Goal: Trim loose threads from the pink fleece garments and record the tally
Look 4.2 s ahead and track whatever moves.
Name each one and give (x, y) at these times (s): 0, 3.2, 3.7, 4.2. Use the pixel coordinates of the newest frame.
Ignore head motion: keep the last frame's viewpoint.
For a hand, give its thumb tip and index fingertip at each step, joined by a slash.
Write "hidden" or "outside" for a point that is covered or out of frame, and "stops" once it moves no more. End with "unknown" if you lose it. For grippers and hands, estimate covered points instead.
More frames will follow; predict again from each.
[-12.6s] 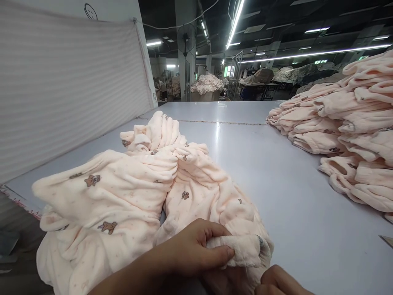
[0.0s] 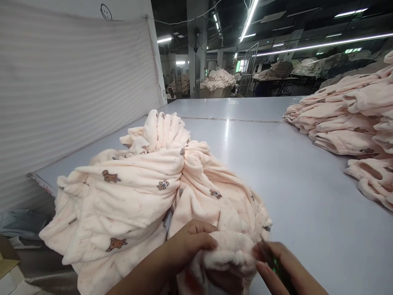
green-handled thread snips: hidden (224, 233) (275, 230) (262, 234)
pink fleece bear-print garment: (215, 225) (214, 198) (137, 168) (135, 210)
pink fleece bear-print garment: hidden hidden (205, 221) (210, 208)
left hand: (218, 247)/(220, 256) (209, 200)/(214, 211) (100, 167)/(98, 174) outside/(248, 263)

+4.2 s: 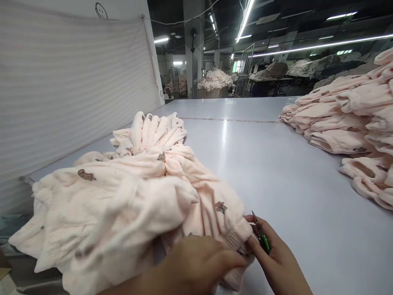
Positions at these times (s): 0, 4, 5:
green-handled thread snips: (262, 235) (210, 225) hidden
pink fleece bear-print garment: (209, 209) (156, 215) (158, 214)
left hand: outside/(248, 266) (125, 192)/(122, 182) (163, 222)/(161, 248)
right hand: (245, 229)/(241, 218) (203, 231)/(202, 244) unknown

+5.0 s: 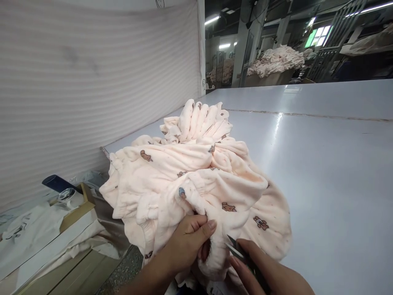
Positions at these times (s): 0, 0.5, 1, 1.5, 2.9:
pink fleece bear-print garment: (209, 209) (209, 209) (208, 205) (214, 209) (188, 210)
pink fleece bear-print garment: (264, 217) (264, 217) (264, 217) (272, 258) (275, 239)
left hand: (217, 220)/(212, 246) (217, 220)/(211, 244) (197, 200)/(204, 211) (200, 203)/(201, 213) (257, 250)/(271, 230)

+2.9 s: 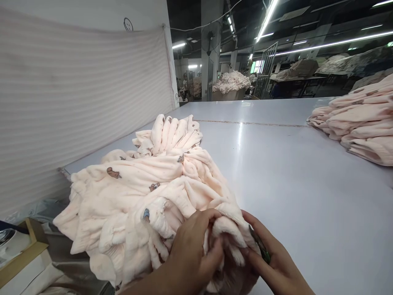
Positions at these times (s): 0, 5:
green-handled thread snips: (259, 243) (199, 210)
pink fleece bear-print garment: (215, 221) (166, 209)
left hand: (214, 238)/(223, 218) (154, 197)/(153, 191)
right hand: (247, 239)/(237, 213) (193, 210)/(195, 230)

